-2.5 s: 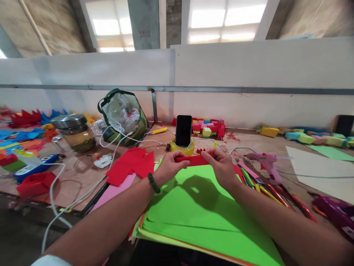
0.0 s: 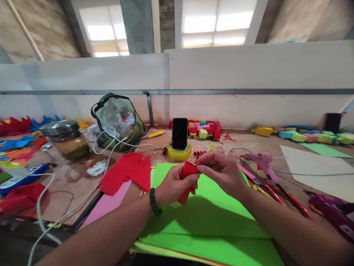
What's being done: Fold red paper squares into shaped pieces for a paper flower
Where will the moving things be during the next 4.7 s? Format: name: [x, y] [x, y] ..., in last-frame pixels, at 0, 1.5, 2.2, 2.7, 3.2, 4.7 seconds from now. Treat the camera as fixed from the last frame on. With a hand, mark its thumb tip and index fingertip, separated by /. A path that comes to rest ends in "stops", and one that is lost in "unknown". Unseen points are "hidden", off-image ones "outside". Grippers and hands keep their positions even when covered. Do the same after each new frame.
left hand: [203, 175]/[195, 177] [203, 175]/[194, 178] [203, 175]/[194, 179] [202, 176]/[195, 179] [205, 179]/[197, 181] [191, 173]/[196, 165]
right hand: [198, 168]/[198, 164] [195, 168]/[199, 169] [194, 175]/[197, 166] [196, 171]/[199, 168] [196, 171]/[200, 168] [198, 162]/[199, 163]

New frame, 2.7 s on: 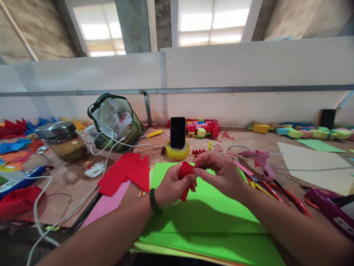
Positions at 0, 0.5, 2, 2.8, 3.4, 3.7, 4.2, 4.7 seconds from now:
folded red paper piece: [186, 178] [187, 178] [189, 175] [191, 183] [184, 184] [183, 185] stops
left hand: [200, 174]/[193, 177] [203, 177]/[195, 179] [189, 171]/[194, 163] [199, 179]/[195, 183] [181, 207]/[185, 198] [179, 214]/[183, 200] [178, 221]/[181, 205] [175, 201]/[182, 206]
right hand: [194, 169]/[197, 166] [194, 169]/[198, 166] [196, 160]/[197, 162] [194, 166]/[195, 158] [190, 179]/[189, 171] [193, 183]/[190, 172] [192, 181]/[189, 173] [193, 178]/[189, 172]

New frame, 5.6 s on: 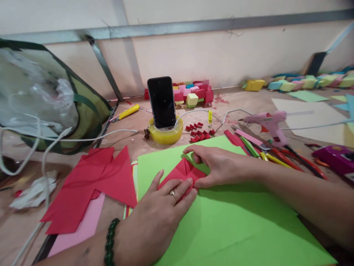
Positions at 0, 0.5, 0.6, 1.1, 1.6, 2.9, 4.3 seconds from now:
folded red paper piece: [183, 178] [182, 179] [183, 178] [184, 179] [175, 185] [175, 191] [190, 194]
left hand: [178, 207]/[199, 192] [174, 207]/[199, 192] [174, 207]/[198, 192] [183, 214]/[195, 200] outside/[191, 210] outside/[183, 223] [181, 239]/[172, 210]
right hand: [195, 184]/[183, 155] [200, 177]/[191, 149] [202, 173]/[192, 148] [201, 183]/[189, 147] [189, 195]/[200, 186] [184, 212]/[198, 204] [200, 191]/[208, 184]

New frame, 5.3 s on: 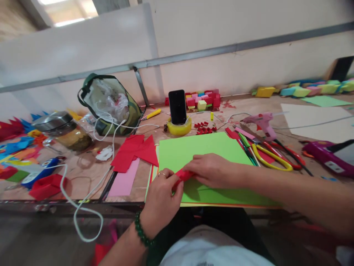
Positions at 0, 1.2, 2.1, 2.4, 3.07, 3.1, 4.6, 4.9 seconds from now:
left hand: [180, 182]/[182, 185] [174, 188]/[173, 174] [177, 192]/[180, 180] [174, 181]/[175, 183] [172, 175]/[175, 177] [172, 175]/[175, 177] [183, 205]/[183, 177] [186, 199]/[182, 173]
right hand: [193, 176]/[187, 173] [187, 173]/[187, 166] [199, 189]/[192, 175] [198, 172]/[200, 174] [202, 168]/[196, 162] [202, 168]/[196, 163] [208, 173]/[193, 169] [208, 179]/[190, 173]

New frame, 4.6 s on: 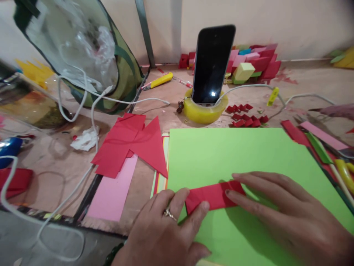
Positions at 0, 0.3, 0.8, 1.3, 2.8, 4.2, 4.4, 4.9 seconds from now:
folded red paper piece: [214, 197] [214, 197] [212, 197] [211, 197] [229, 211] [227, 188] [232, 197] [224, 188]
left hand: [204, 249]/[207, 204] [216, 260]/[206, 198] [189, 230]/[203, 213] outside/[210, 212] [206, 220]/[208, 222] [204, 209]/[208, 208] [204, 194]/[210, 178] [214, 220]/[220, 200]
right hand: [256, 210]/[228, 195] [256, 222]/[222, 205] [255, 222]/[221, 204] [245, 223]/[213, 209] [266, 224]/[252, 223] [233, 161]/[229, 151] [294, 215]/[290, 215] [249, 214]/[226, 202]

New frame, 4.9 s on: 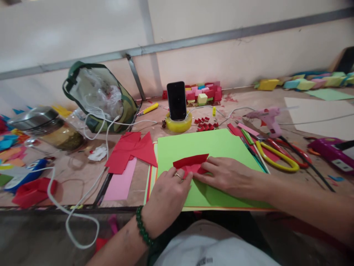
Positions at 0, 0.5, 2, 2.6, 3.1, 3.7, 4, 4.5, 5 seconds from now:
folded red paper piece: [191, 166] [192, 167] [176, 131] [174, 132] [190, 153] [188, 148] stops
left hand: [187, 184]/[191, 173] [186, 192]/[182, 183] [178, 122]/[181, 125] [183, 136]/[181, 132] [189, 157]/[192, 157] [193, 184]/[190, 173] [199, 176]/[189, 171] [198, 169]/[188, 169] [196, 170]/[188, 170]
right hand: [206, 177]/[194, 174] [220, 174]/[211, 177] [183, 122]/[178, 112] [181, 129]/[177, 121] [198, 152]/[191, 142] [197, 155]/[190, 140] [198, 147]/[190, 135] [197, 140]/[195, 136] [197, 142]/[193, 134]

